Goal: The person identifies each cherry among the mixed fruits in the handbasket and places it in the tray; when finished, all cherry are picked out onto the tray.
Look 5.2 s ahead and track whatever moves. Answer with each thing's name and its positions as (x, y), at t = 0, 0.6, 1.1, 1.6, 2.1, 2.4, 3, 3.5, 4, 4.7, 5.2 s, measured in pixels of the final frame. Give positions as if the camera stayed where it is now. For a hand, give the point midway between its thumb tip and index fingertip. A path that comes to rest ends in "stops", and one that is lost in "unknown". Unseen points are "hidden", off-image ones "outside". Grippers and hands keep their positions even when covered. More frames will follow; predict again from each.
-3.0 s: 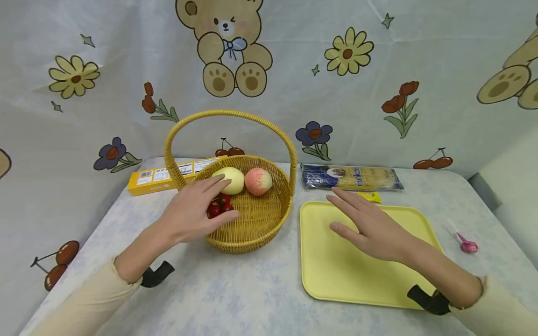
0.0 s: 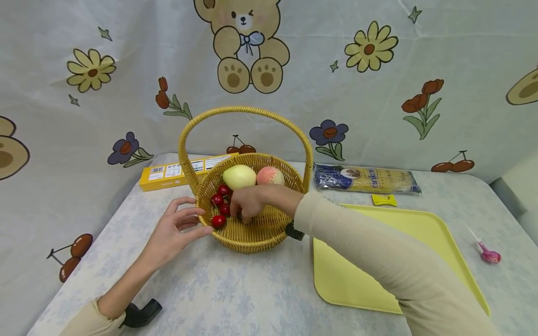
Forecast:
dark red cherry: hidden (253, 199) (289, 203) (332, 218) (344, 228) (342, 230) (341, 231) (339, 236) stops
right hand: (242, 221) (252, 210) (285, 210) (330, 224) (343, 235) (342, 238) (339, 240) (332, 219) (293, 210) (236, 203) (232, 209)

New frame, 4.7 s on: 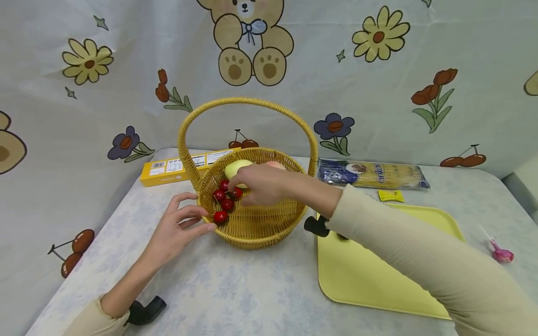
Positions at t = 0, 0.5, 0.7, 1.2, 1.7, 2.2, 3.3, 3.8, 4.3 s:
red cherry: (237, 193) (237, 193) (237, 193) (232, 194) (234, 196) (235, 197) (254, 195) (305, 202) (353, 211)
right hand: (238, 200) (234, 205) (235, 205) (231, 204) (232, 207) (234, 207) (249, 200) (299, 207) (348, 217)

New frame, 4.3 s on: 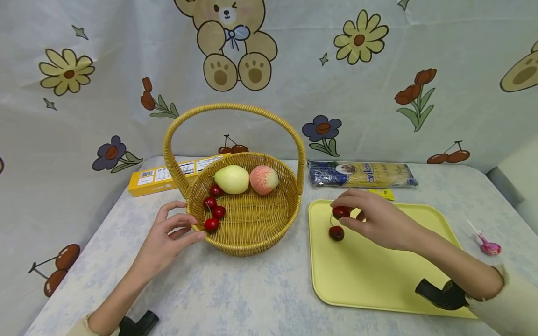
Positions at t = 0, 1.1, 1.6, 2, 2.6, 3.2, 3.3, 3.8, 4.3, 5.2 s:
red cherry: (341, 212) (352, 232) stops
right hand: (338, 218) (355, 235) (354, 235) (342, 221) (272, 213) (224, 209) (223, 207) (221, 213) (220, 217) (228, 218)

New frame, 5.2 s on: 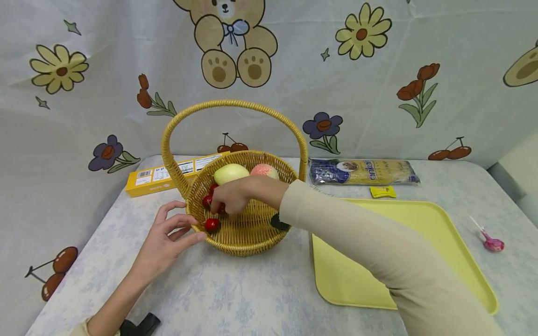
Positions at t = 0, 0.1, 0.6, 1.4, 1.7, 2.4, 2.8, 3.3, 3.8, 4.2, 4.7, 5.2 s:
red cherry: (222, 209) (221, 207) (226, 207) (274, 208) (302, 217) (368, 221) (376, 229) (374, 234) (375, 237) (375, 237) (375, 237) hidden
right hand: (228, 218) (225, 216) (223, 215) (268, 215) (297, 223) (365, 227) (373, 232) (371, 234) (370, 224) (337, 221) (283, 219) (231, 211)

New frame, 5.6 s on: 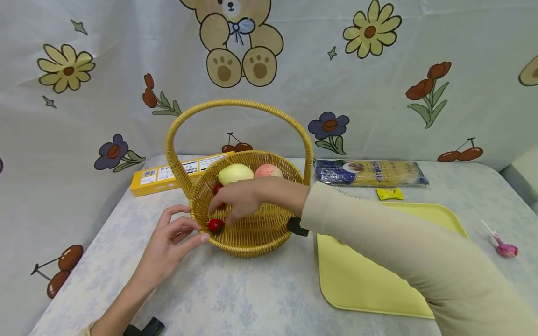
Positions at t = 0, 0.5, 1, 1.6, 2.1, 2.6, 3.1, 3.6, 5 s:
bright red cherry: (216, 225) (216, 225) (215, 223) (216, 220) (215, 225) (218, 232) (227, 225) (236, 203) (370, 217)
right hand: (220, 221) (217, 229) (222, 236) (226, 226) (218, 230) (223, 236) (226, 228) (234, 211) (367, 219)

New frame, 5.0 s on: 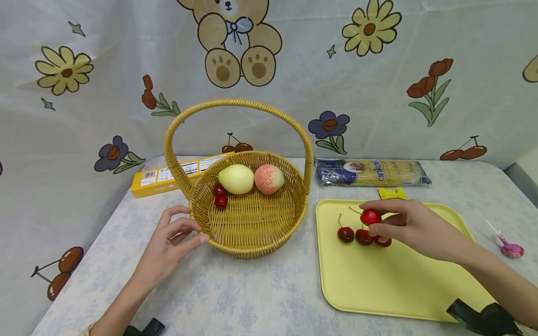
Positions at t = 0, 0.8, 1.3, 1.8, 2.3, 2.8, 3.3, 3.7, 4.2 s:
bright red cherry: (371, 217) (403, 236) (400, 242) (401, 241) hidden hidden hidden hidden hidden
right hand: (368, 219) (399, 234) (399, 236) (400, 226) (350, 220) (283, 206) (227, 203) (220, 206) (220, 211)

